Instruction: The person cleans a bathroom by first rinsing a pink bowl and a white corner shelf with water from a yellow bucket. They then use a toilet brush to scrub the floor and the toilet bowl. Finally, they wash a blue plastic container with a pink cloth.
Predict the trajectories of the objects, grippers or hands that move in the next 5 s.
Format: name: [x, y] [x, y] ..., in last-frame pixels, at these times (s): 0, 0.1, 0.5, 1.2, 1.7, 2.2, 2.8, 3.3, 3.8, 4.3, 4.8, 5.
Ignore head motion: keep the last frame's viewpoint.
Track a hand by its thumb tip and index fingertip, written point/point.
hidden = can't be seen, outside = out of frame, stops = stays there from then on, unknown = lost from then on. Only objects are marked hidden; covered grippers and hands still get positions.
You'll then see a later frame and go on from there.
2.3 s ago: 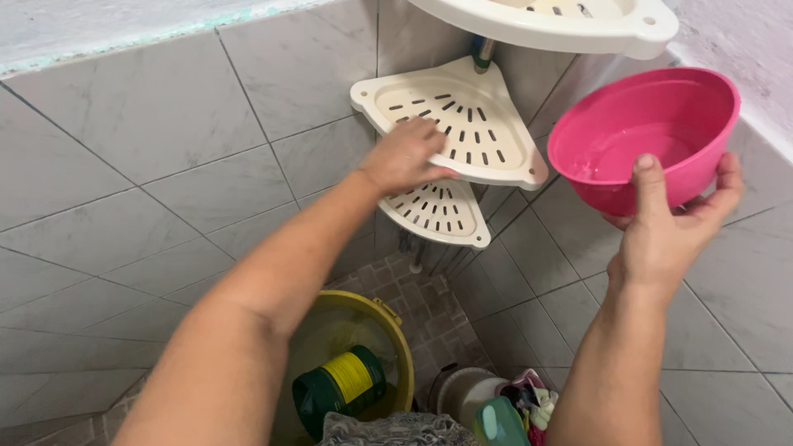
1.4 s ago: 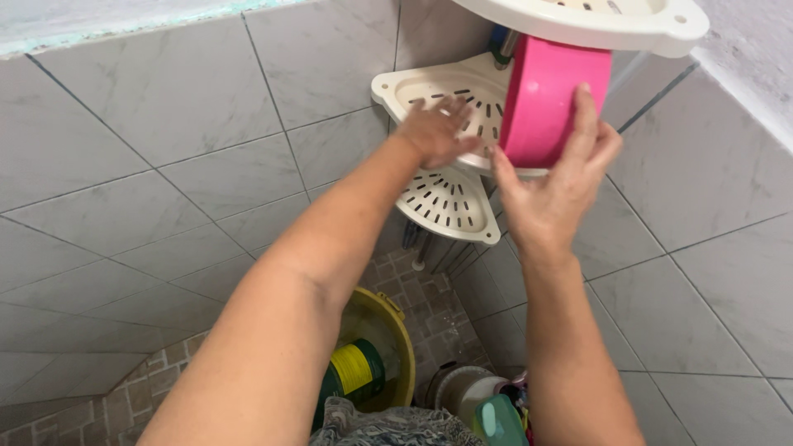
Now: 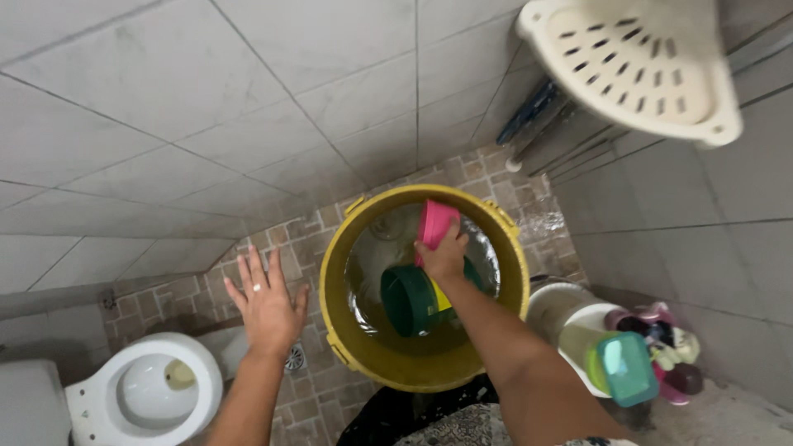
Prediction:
pink plastic bowl: [439, 227] [434, 223] [424, 230] [495, 248] [731, 164] outside outside outside outside outside outside outside
left hand: [306, 287]/[272, 249] [300, 306]/[269, 267] [297, 321]/[270, 283] [392, 239]/[388, 187] [578, 162]/[616, 109] outside outside outside outside outside outside outside
right hand: [417, 246]/[455, 218] [413, 249]/[445, 215] [416, 258]/[435, 223] [530, 285]/[538, 243] outside outside outside unknown

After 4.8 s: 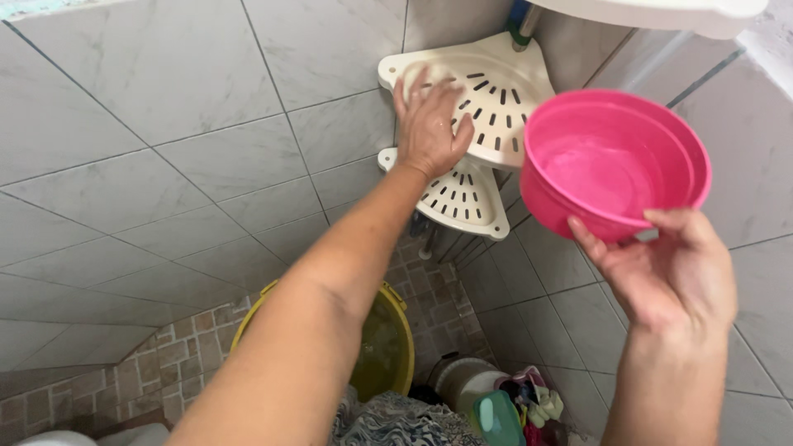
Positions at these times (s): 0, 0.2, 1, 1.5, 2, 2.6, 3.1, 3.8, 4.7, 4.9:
pink plastic bowl: [613, 164] [619, 192] [582, 128] [452, 234] [410, 216] [408, 189] [386, 202] [377, 199] [349, 201] [345, 205]
left hand: [467, 117]/[459, 89] [454, 119]/[389, 89] [468, 118]/[460, 118] [390, 189]/[428, 209] [386, 228]/[373, 202] [389, 203]/[362, 186] [370, 216]/[345, 201] [370, 211]/[334, 199] [339, 212]/[308, 202] [334, 217]/[303, 206]
right hand: [643, 212]/[654, 170] [647, 238]/[653, 205] [611, 167]/[617, 131] [490, 271]/[475, 234] [467, 207]/[451, 206] [487, 140]/[481, 133] [422, 193]/[435, 159] [432, 179]/[421, 167] [428, 168]/[441, 152] [401, 171]/[419, 153]

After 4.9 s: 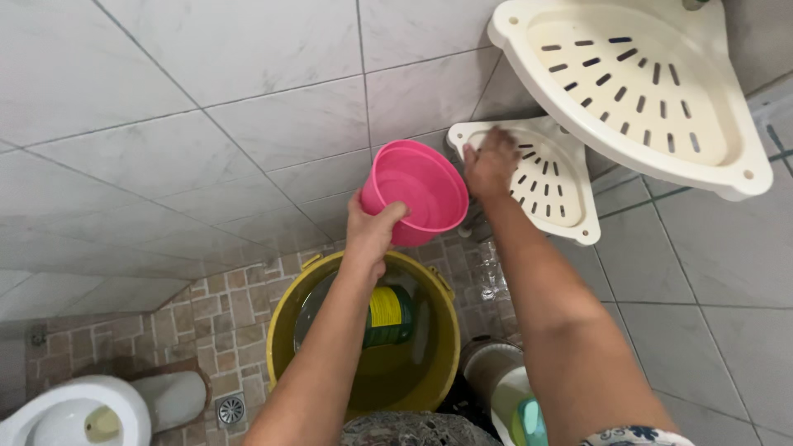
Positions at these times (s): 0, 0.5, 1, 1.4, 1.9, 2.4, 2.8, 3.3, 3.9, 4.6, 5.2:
pink plastic bowl: [415, 192] [452, 182] [513, 182] [540, 213] [736, 265] outside outside outside [738, 273] [245, 250] [335, 239]
left hand: [405, 208]/[363, 187] [451, 200]/[408, 164] [496, 200]/[453, 170] [506, 221]/[489, 194] [595, 175]/[575, 106] [628, 166]/[636, 87] [605, 107]/[581, 20] [585, 97]/[577, 97] [329, 218]/[315, 203] [228, 214]/[242, 214] [190, 213]/[198, 193]
right hand: [468, 149]/[491, 128] [518, 162]/[506, 160] [614, 157]/[599, 136] [596, 235]/[565, 207] outside outside outside outside outside/[778, 269] [275, 268]/[300, 203] [353, 236]/[387, 206]

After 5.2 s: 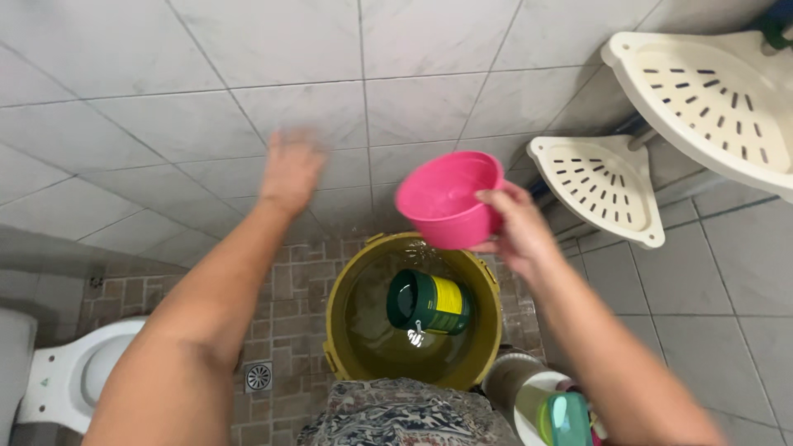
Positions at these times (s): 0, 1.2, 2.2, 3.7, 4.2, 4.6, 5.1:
pink plastic bowl: [451, 199] [639, 251] [703, 230] [604, 205] [561, 117] [670, 35] [574, 82]
left hand: [314, 169]/[321, 154] [556, 206]/[552, 167] [619, 235]/[626, 229] [612, 224]/[569, 175] [544, 100]/[488, 115] [706, 54]/[593, 14] [566, 85]/[497, 94]
right hand: [477, 194]/[493, 181] [664, 259]/[695, 253] [726, 241]/[756, 243] [585, 228]/[570, 219] [630, 161]/[613, 155] [683, 87]/[658, 75] [673, 52]/[690, 55]

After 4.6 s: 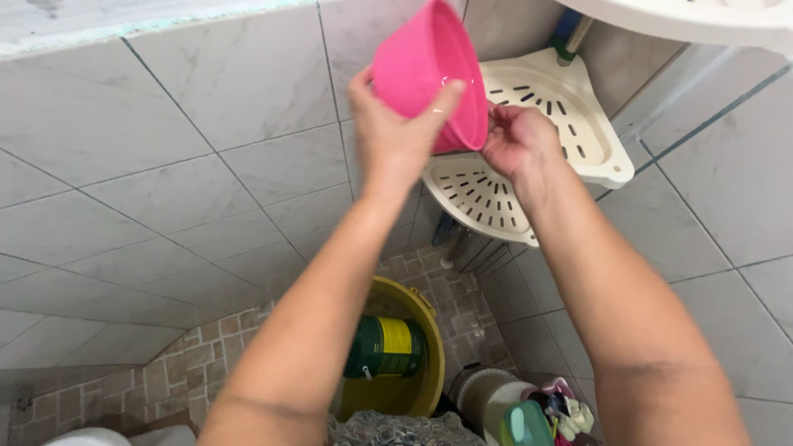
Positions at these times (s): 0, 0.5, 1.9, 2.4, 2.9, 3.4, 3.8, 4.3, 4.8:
pink plastic bowl: [431, 77] [395, 122] [448, 175] [451, 202] [450, 223] [353, 345] [336, 383] [312, 395] [322, 401]
left hand: [456, 88]/[373, 68] [379, 128]/[340, 142] [425, 178]/[395, 189] [425, 226]/[440, 226] [396, 238]/[391, 247] [338, 354]/[321, 354] [308, 386]/[278, 377] [297, 411]/[273, 399] [282, 418]/[265, 385]
right hand: [501, 106]/[479, 99] [494, 76]/[510, 76] [484, 190]/[476, 189] [476, 220]/[469, 228] [478, 245]/[480, 228] [379, 350]/[385, 324] [349, 376]/[359, 367] [317, 414]/[328, 396] [335, 409]/[332, 392]

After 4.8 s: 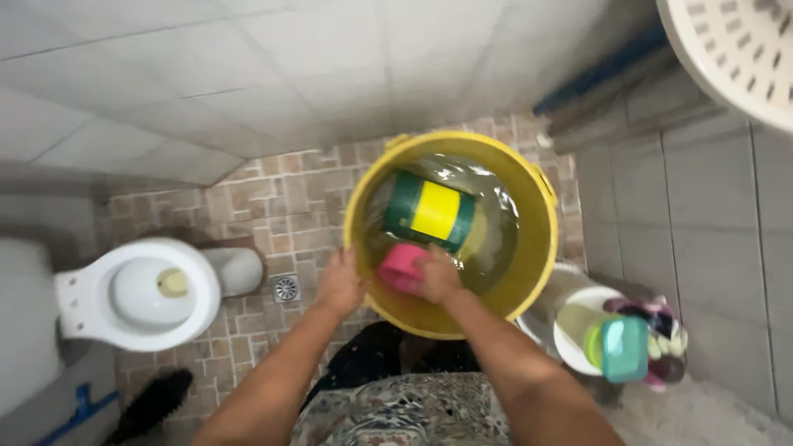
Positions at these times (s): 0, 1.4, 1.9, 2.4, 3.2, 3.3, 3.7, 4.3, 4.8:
pink plastic bowl: [403, 268] hidden hidden hidden [453, 272] stops
long-handled mop with round black head: hidden outside outside outside outside outside hidden outside [599, 147]
left hand: [366, 280]/[350, 243] outside outside outside [135, 437]/[129, 422] outside/[218, 437] unknown
right hand: [418, 280]/[416, 262] outside outside outside unknown

